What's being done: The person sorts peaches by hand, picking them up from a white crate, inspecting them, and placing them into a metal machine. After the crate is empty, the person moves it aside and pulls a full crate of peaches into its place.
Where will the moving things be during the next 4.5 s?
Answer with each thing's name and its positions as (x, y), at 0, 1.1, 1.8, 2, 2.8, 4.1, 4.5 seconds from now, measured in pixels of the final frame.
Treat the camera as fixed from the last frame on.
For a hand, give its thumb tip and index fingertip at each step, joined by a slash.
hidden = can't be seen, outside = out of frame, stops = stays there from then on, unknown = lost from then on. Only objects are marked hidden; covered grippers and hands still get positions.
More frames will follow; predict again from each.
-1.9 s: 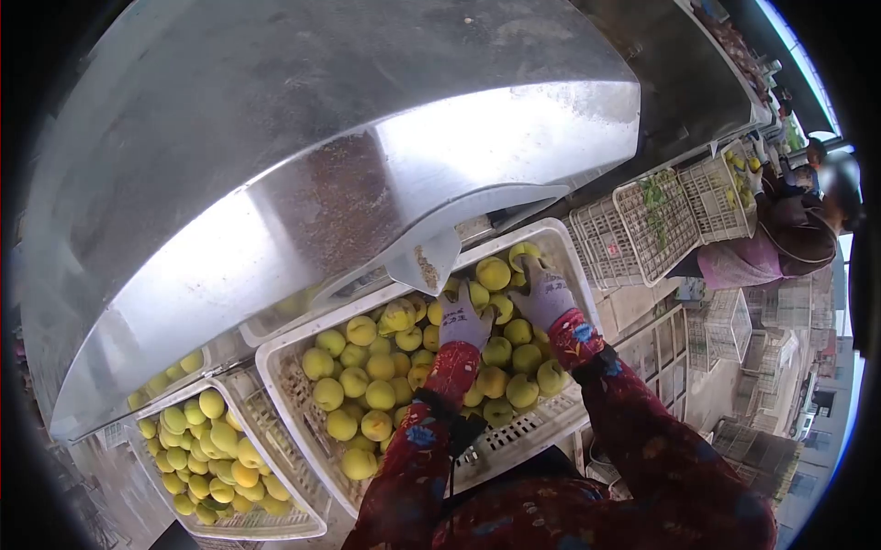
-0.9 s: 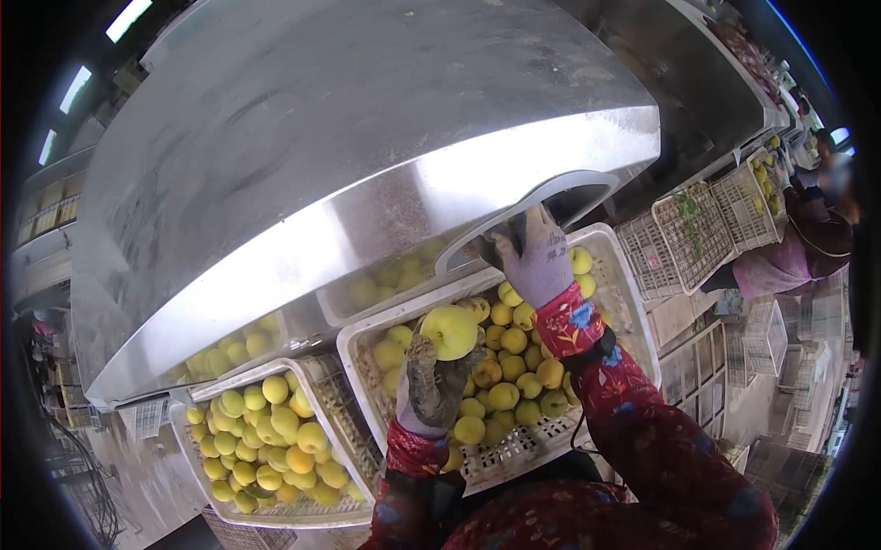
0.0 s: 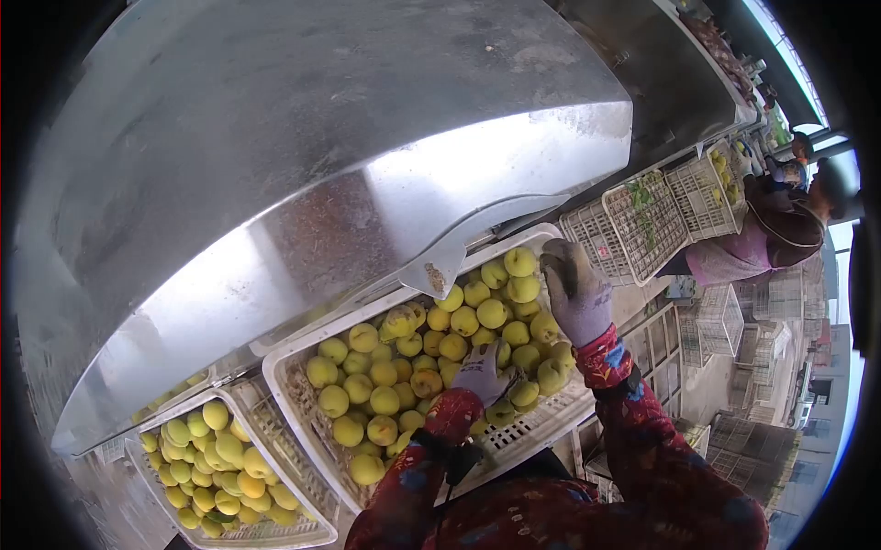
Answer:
yellow-green peach: hidden (398, 405) (417, 373) (443, 346) hidden hidden hidden
yellow peach: hidden hidden hidden (406, 372) (437, 304) hidden hidden
yellow peach: hidden hidden hidden hidden hidden (399, 371) (374, 353)
left hand: (516, 370)/(499, 340) (389, 438)/(383, 381) (385, 385)/(391, 342) (388, 377)/(390, 336) (353, 365)/(394, 331) (388, 391)/(383, 347) (362, 377)/(348, 333)
right hand: (541, 274)/(555, 238) (395, 255)/(430, 207) (432, 436)/(441, 340) (435, 388)/(473, 313) (430, 350)/(460, 284) (449, 368)/(496, 307) (417, 312)/(455, 238)

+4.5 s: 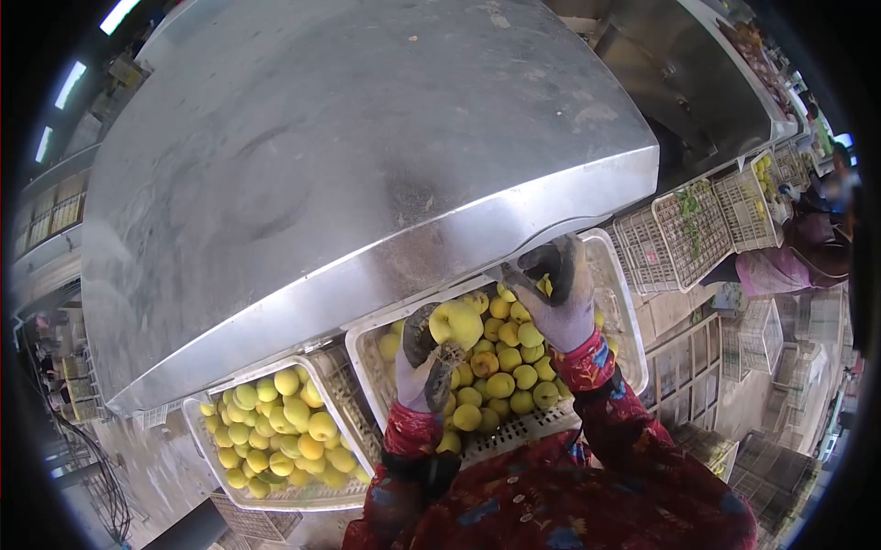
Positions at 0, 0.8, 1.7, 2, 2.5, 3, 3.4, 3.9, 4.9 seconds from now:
yellow-green peach: hidden hidden (515, 364) (506, 265) hidden hidden hidden hidden hidden
yellow-green peach: hidden hidden (473, 369) (450, 345) (504, 288) hidden hidden hidden hidden
yellow peach: hidden hidden hidden hidden hidden hidden (500, 341) (523, 285) hidden
yellow peach: hidden hidden hidden hidden hidden hidden (448, 375) (457, 363) (503, 297)
left hand: (446, 343)/(435, 309) (510, 392)/(517, 374) (450, 376)/(469, 353) (429, 363)/(445, 324) (445, 333)/(483, 308) (472, 441)/(475, 415) (454, 389)/(445, 357) (449, 388)/(443, 336) (494, 344)/(465, 299)
right hand: (495, 294)/(527, 240) (536, 347)/(536, 323) (521, 391)/(528, 356) (511, 280)/(531, 246) (493, 317)/(527, 267) (522, 339)/(516, 323) (511, 358)/(504, 318) (510, 315)/(544, 266) (498, 324)/(525, 275)

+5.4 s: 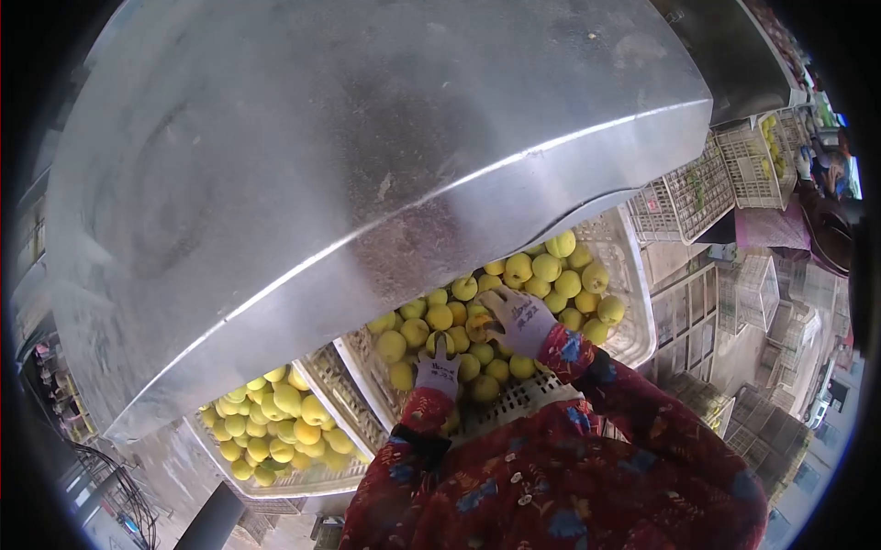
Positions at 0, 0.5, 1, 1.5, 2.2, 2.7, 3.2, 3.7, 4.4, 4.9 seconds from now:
blemished yellow peach: (482, 326) (496, 340) hidden hidden hidden hidden hidden hidden hidden hidden
yellow peach: hidden hidden hidden hidden hidden (447, 320) (445, 301) hidden hidden hidden
yellow peach: hidden hidden hidden hidden hidden hidden hidden hidden (475, 331) (523, 273)
yellow-green peach: hidden hidden hidden hidden hidden hidden hidden hidden (420, 328) (435, 339)
left hand: (454, 385)/(451, 356) (450, 378)/(431, 329) (412, 381)/(418, 305) (442, 339)/(422, 307) (457, 365)/(446, 332) (415, 343)/(455, 297) (407, 332)/(462, 282) (425, 342)/(410, 314) (424, 346)/(416, 307) (451, 373)/(424, 313)
right hand: (490, 330)/(483, 299) (499, 374)/(507, 310) (501, 269)/(547, 193) (482, 219)/(508, 187) (457, 294)/(465, 253) (505, 358)/(535, 293) (504, 299)/(539, 224) (483, 228)/(505, 188) (488, 356)/(475, 305) (506, 311)/(547, 253)

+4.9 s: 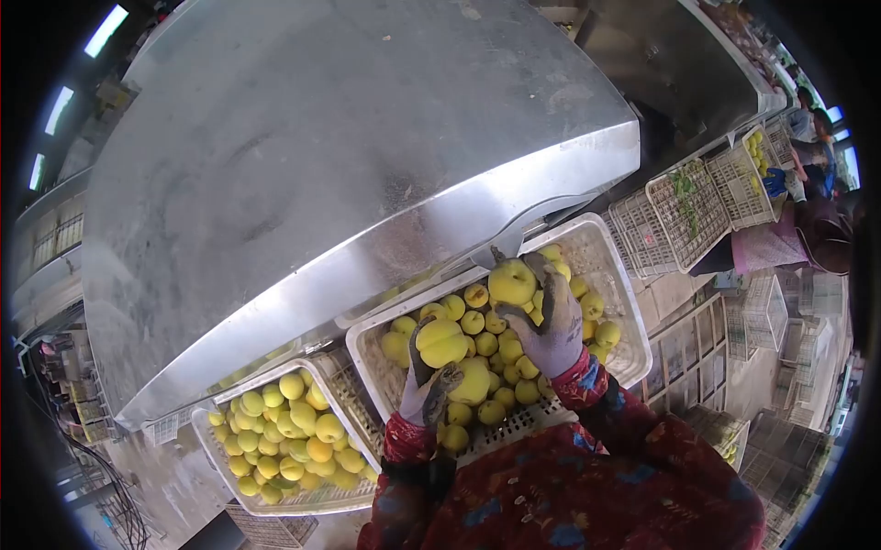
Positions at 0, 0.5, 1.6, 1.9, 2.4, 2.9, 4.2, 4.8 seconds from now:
yellow-green peach: (442, 344) (464, 333) hidden hidden hidden hidden hidden hidden
yellow peach: hidden hidden hidden hidden (487, 328) (509, 263) hidden hidden
left hand: (455, 372)/(433, 323) (464, 361)/(468, 333) (425, 350)/(413, 330) (429, 357)/(419, 337) (453, 349)/(438, 324) (439, 355)/(433, 316) (423, 356)/(410, 336) (445, 341)/(441, 319)
right hand: (498, 313)/(530, 265) (472, 370)/(477, 303) (498, 245)/(510, 222) (464, 356)/(469, 332) (495, 354)/(493, 306) (499, 292)/(534, 239) (458, 351)/(460, 335) (496, 363)/(490, 299)

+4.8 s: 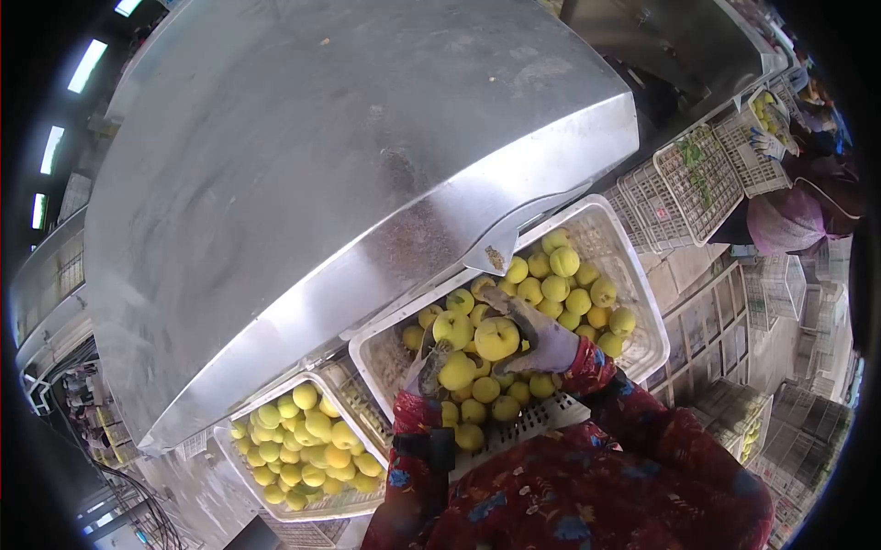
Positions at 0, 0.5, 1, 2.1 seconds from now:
yellow peach: (497, 338) (505, 297) hidden hidden
yellow peach: (456, 370) (461, 388) (459, 377) hidden
left hand: (446, 346)/(442, 322) (437, 366)/(442, 324) (430, 342)/(456, 308) (457, 327)/(447, 313)
right hand: (497, 371)/(487, 303) (491, 334)/(528, 257) (471, 370)/(472, 299) (485, 254)/(500, 217)

